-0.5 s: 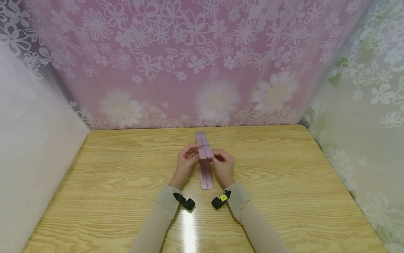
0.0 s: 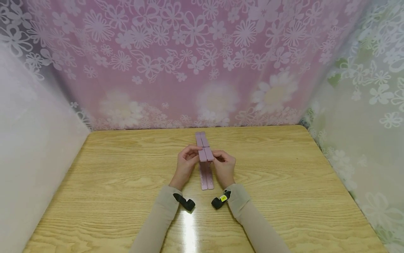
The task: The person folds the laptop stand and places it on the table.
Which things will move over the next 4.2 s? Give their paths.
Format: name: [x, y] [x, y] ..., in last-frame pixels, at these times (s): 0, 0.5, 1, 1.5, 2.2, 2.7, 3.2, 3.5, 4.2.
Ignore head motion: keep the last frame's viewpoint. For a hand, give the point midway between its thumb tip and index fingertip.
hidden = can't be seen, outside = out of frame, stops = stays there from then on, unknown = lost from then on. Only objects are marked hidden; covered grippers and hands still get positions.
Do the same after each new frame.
left hand: [206, 152] [205, 153] [205, 153] [205, 157] [206, 163] [205, 166] stops

